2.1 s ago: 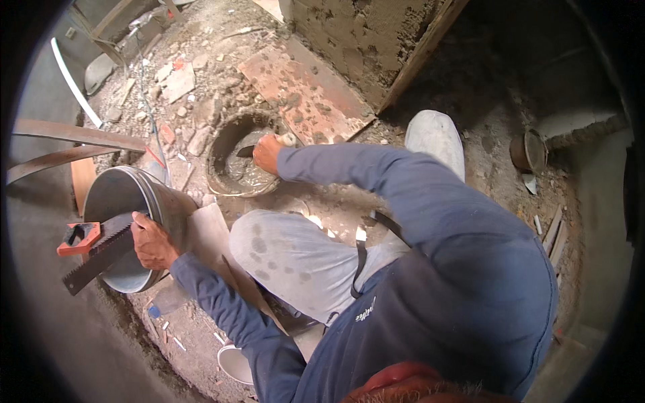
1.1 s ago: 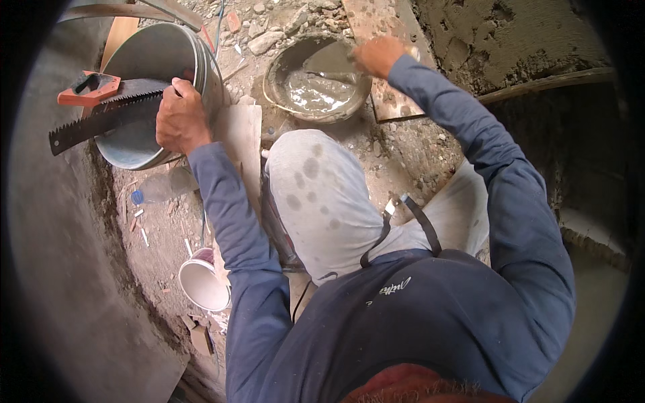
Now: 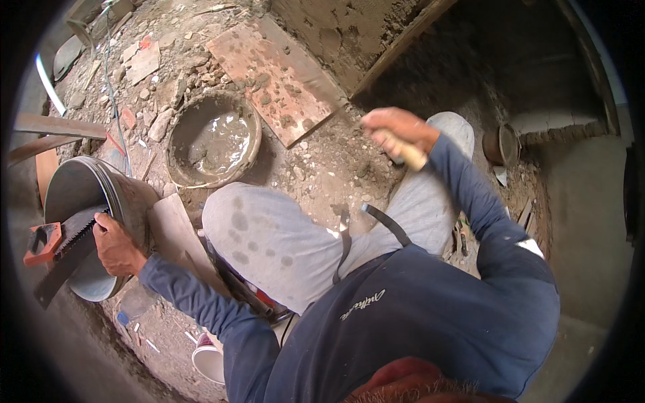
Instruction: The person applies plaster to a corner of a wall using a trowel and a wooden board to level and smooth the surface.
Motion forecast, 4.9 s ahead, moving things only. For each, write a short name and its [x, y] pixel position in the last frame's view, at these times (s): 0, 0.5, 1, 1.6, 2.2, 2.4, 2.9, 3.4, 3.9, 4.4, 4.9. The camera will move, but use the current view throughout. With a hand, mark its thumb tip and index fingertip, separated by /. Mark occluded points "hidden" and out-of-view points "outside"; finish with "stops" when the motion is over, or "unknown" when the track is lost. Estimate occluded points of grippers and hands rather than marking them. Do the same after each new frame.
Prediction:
wooden-handled trowel: [365, 128] [357, 103] [364, 97] [447, 53] [225, 148] [232, 150] [337, 122] [460, 5] [449, 20] outside [459, 4]
right hand: [364, 120]/[368, 130] [363, 111]/[361, 125] [350, 118]/[360, 113] [428, 70]/[427, 73] [238, 155]/[236, 150] [249, 158]/[250, 148] [367, 121]/[364, 128] [485, 12]/[469, 28] [439, 52]/[456, 50] [438, 28]/[451, 33] [446, 34]/[455, 33]

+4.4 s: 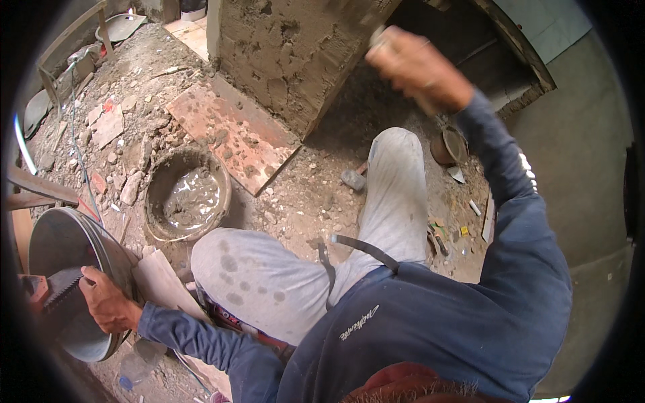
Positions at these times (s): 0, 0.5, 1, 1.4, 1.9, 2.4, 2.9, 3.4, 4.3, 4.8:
wooden-handled trowel: [371, 28] [388, 31] outside [198, 180] [212, 192] [214, 175] [196, 140] [286, 16] [261, 69] [261, 72]
right hand: [374, 55]/[385, 57] [381, 59]/[389, 57] [362, 9]/[367, 9] [213, 184]/[214, 181] [234, 199]/[227, 184] [236, 187]/[233, 173] [213, 140]/[215, 142] outside/[257, 5] [252, 87]/[260, 84] [265, 91]/[271, 87]

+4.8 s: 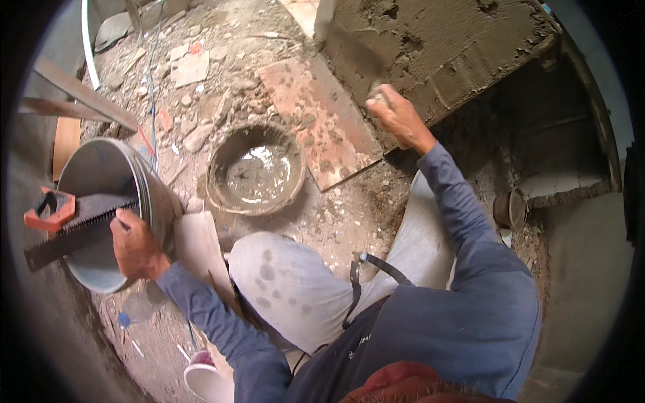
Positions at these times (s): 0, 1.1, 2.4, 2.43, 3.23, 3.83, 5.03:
wooden-handled trowel: [373, 79] [303, 155] hidden hidden [276, 168] [349, 56] [405, 2]
left hand: [122, 207]/[126, 219] [123, 203]/[126, 214] [125, 198]/[131, 211] [127, 194]/[133, 208] [124, 203]/[128, 215] stops
right hand: [372, 101]/[377, 97] [323, 178]/[319, 159] outside outside [290, 181]/[295, 176] [367, 54]/[364, 65] outside

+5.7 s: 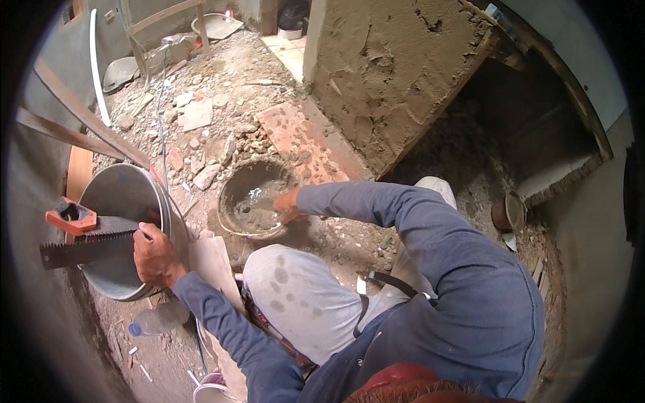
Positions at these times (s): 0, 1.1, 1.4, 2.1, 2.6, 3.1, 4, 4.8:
wooden-handled trowel: [270, 212] [453, 52] [472, 53] [462, 50] [465, 50] [488, 63] [277, 210] [389, 109]
right hand: [284, 222]/[289, 219] [468, 60]/[464, 70] [480, 53]/[467, 65] [446, 57]/[456, 60] [449, 61]/[460, 66] [475, 78]/[478, 77] [290, 218]/[289, 208] [393, 111]/[395, 122]

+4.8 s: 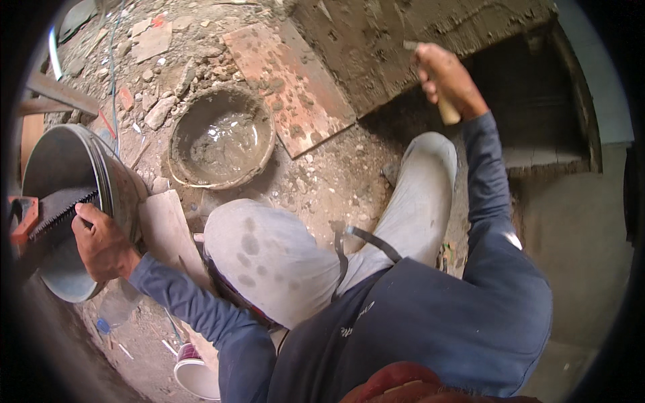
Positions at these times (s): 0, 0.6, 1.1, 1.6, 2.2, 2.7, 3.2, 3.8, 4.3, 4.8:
wooden-handled trowel: [409, 46] [374, 81] outside [251, 136] [250, 104] [303, 20] [251, 94] [245, 142] [249, 58] outside
left hand: [81, 206]/[85, 217] [81, 202]/[89, 216] [84, 195]/[89, 206] [82, 199]/[90, 213] [83, 204]/[89, 218] [81, 218]/[87, 230] [81, 208]/[88, 222] [85, 200]/[93, 212] [81, 215]/[88, 227] [80, 223]/[87, 233]
right hand: [415, 51]/[411, 64] [362, 96]/[374, 96] outside [272, 137]/[274, 131] [266, 122]/[266, 110] [302, 16]/[300, 22] [272, 85]/[262, 73] [267, 148]/[263, 132] [266, 57]/[267, 61] outside

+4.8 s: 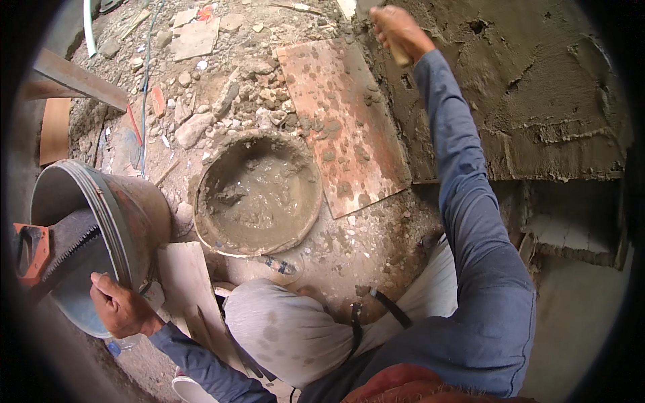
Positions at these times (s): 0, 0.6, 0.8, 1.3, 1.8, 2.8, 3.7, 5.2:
wooden-handled trowel: [383, 18] [387, 20] [411, 4] [399, 54] [272, 170] [540, 69] [473, 59] [462, 68]
left hand: [95, 273]/[103, 275] [97, 268]/[104, 274] [95, 264]/[105, 270] [88, 250]/[97, 256] [98, 248]/[105, 255] [98, 249]/[106, 257] [96, 251]/[107, 260] [92, 248]/[101, 255]
right hand: [371, 17]/[374, 26] [389, 25]/[395, 36] [408, 16]/[414, 19] [406, 61]/[403, 68] [290, 184]/[293, 178] [544, 55]/[527, 53] [486, 56]/[482, 74] [470, 88]/[485, 89]

